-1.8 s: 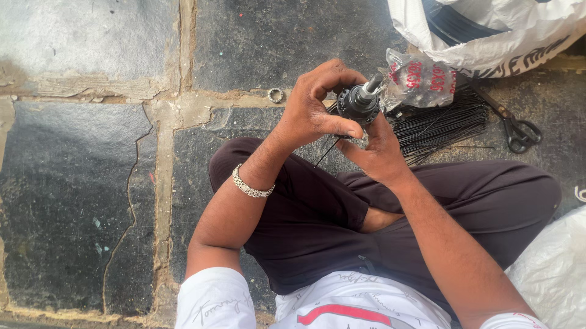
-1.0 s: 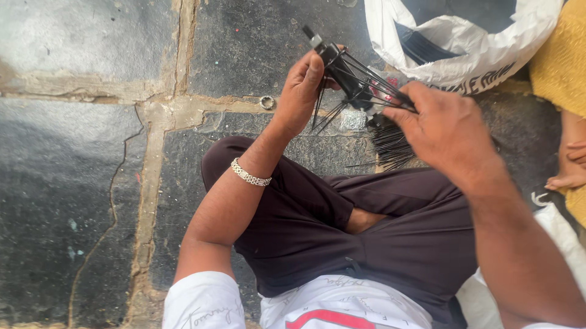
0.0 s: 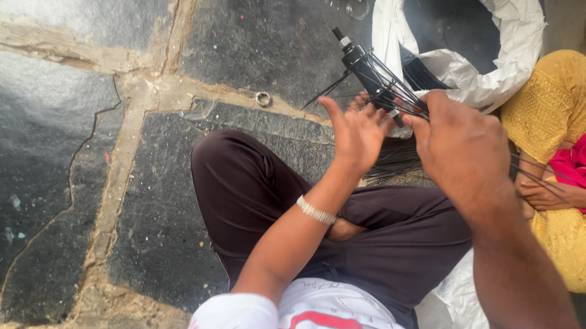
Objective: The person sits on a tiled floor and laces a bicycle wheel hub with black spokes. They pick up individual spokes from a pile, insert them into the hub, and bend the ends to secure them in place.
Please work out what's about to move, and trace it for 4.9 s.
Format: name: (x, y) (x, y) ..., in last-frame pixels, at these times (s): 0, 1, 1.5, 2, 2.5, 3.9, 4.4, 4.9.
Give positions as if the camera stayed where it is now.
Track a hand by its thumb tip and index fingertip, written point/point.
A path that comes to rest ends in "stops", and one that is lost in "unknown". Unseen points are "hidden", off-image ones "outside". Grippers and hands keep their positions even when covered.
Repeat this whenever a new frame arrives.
black bicycle hub with spokes: (368, 77) (463, 88) (507, 110) (556, 135) (579, 125) (559, 116) (539, 91) (524, 128)
left hand: (318, 96)/(371, 90) outside/(491, 24) unknown
right hand: (409, 118)/(433, 113) (371, 153)/(400, 119) (416, 158)/(461, 128) (461, 188)/(506, 162) (410, 178)/(412, 134) (388, 129)/(391, 134) (399, 142)/(400, 143) (489, 126)/(483, 108)

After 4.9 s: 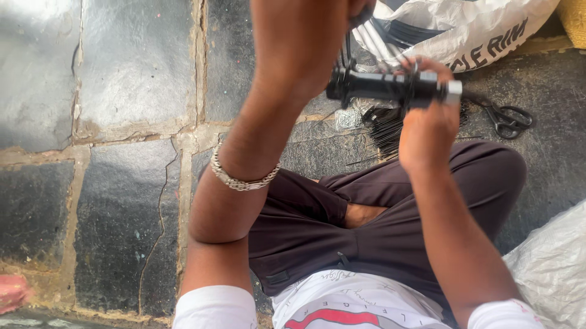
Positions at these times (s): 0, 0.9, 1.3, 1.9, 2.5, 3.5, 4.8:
black bicycle hub with spokes: (380, 87) (390, 89) (395, 90) (391, 152) (356, 142) (338, 130) (344, 121)
right hand: (406, 88)/(403, 71) (336, 128)/(326, 131) (341, 123)/(333, 119) (358, 83)/(361, 76) (382, 79)/(384, 82) (388, 109)/(394, 109) (337, 167)/(335, 166)

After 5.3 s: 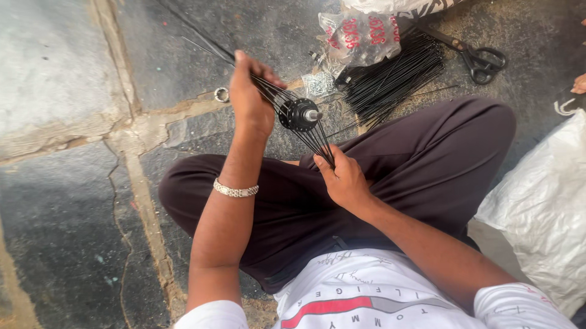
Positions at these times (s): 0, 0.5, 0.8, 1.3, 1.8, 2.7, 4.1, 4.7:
black bicycle hub with spokes: (299, 113) (270, 122) (271, 111) (280, 116) (292, 125) (291, 120) stops
small bunch of black spokes: hidden hidden hidden hidden hidden (413, 114) (473, 74) (502, 73)
left hand: (236, 49)/(255, 71) (199, 39)/(229, 75) (212, 26)/(239, 63) (227, 29)/(252, 68) (237, 31)/(260, 71) (241, 36)/(262, 72) stops
right hand: (315, 157)/(321, 160) (359, 107)/(364, 94) (422, 93)/(443, 93) (410, 107)/(426, 120) (430, 102)/(429, 113) (412, 100)/(415, 107) (499, 49)/(488, 50) (503, 62)/(498, 62)

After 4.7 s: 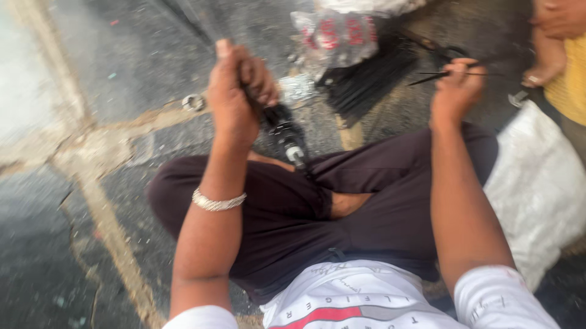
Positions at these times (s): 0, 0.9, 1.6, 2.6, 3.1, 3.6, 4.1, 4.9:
black bicycle hub with spokes: (283, 131) (280, 133) (285, 135) (269, 135) stops
small bunch of black spokes: (456, 73) (394, 130) (369, 166) (351, 181) (315, 224) (347, 144) (378, 151) (353, 164)
left hand: (218, 43)/(241, 79) (224, 49)/(247, 73) (232, 46)/(276, 68) (260, 44)/(287, 43) (258, 45)/(282, 39) (253, 41)/(277, 39) stops
right hand: (457, 63)/(453, 62) (395, 136)/(408, 116) (352, 161)/(360, 149) (323, 180)/(319, 168) (311, 233)/(293, 228) (328, 144)/(322, 126) (354, 144)/(364, 130) (325, 151)/(333, 143)

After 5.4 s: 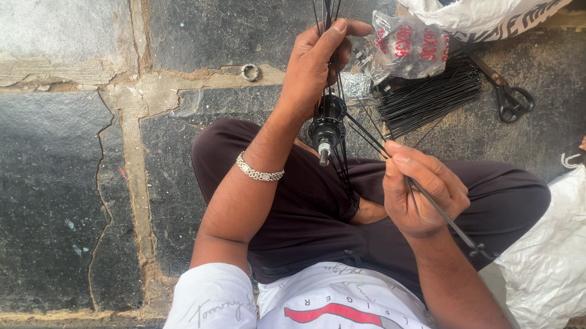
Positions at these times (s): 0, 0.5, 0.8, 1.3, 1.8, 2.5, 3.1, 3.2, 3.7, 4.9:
black bicycle hub with spokes: (328, 122) (326, 122) (327, 122) (330, 124) (326, 121) (329, 124) (336, 123) (336, 123) (337, 125) (341, 125)
small bunch of black spokes: (410, 180) (414, 181) (372, 148) (462, 158) (442, 131) (461, 174) (399, 164) (397, 165) (390, 162) (394, 161)
right hand: (388, 159)/(401, 154) (381, 154)/(398, 153) (352, 139)/(358, 129) (444, 146)/(453, 142) (418, 129)/(423, 122) (427, 158)/(434, 157) (373, 153)/(392, 143) (368, 152)/(386, 140) (364, 152)/(379, 140) (366, 144)/(376, 138)

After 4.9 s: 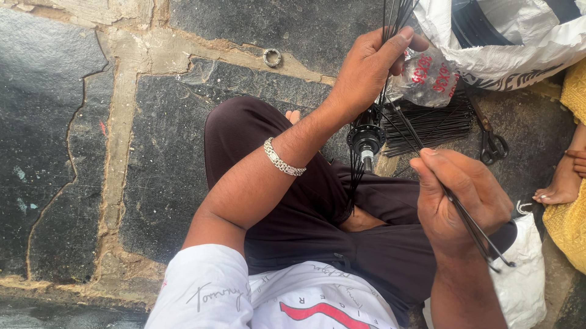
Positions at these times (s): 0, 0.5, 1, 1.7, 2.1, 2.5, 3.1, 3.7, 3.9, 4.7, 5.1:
black bicycle hub with spokes: (366, 132) (366, 132) (366, 127) (370, 127) (364, 125) (374, 124) (380, 121) (382, 121) (384, 120) stops
small bunch of black spokes: (438, 178) (444, 169) (426, 196) (520, 232) (481, 217) (456, 198) (474, 204) (452, 185) (444, 179) (444, 194) (444, 202)
left hand: (408, 34)/(423, 47) (409, 28)/(421, 48) (405, 20)/(412, 52) (392, 25)/(405, 42) (403, 23)/(405, 37) (399, 21)/(402, 34) (404, 17)/(408, 25) (409, 13)/(411, 22) stops
right hand: (410, 157)/(427, 153) (416, 174)/(427, 151) (414, 208)/(409, 166) (547, 269)/(576, 253) (525, 263)/(557, 248) (492, 235)/(539, 231) (509, 248)/(558, 241) (443, 184)/(478, 176) (427, 176)/(461, 170) (450, 200)/(472, 182) (432, 201)/(453, 174)

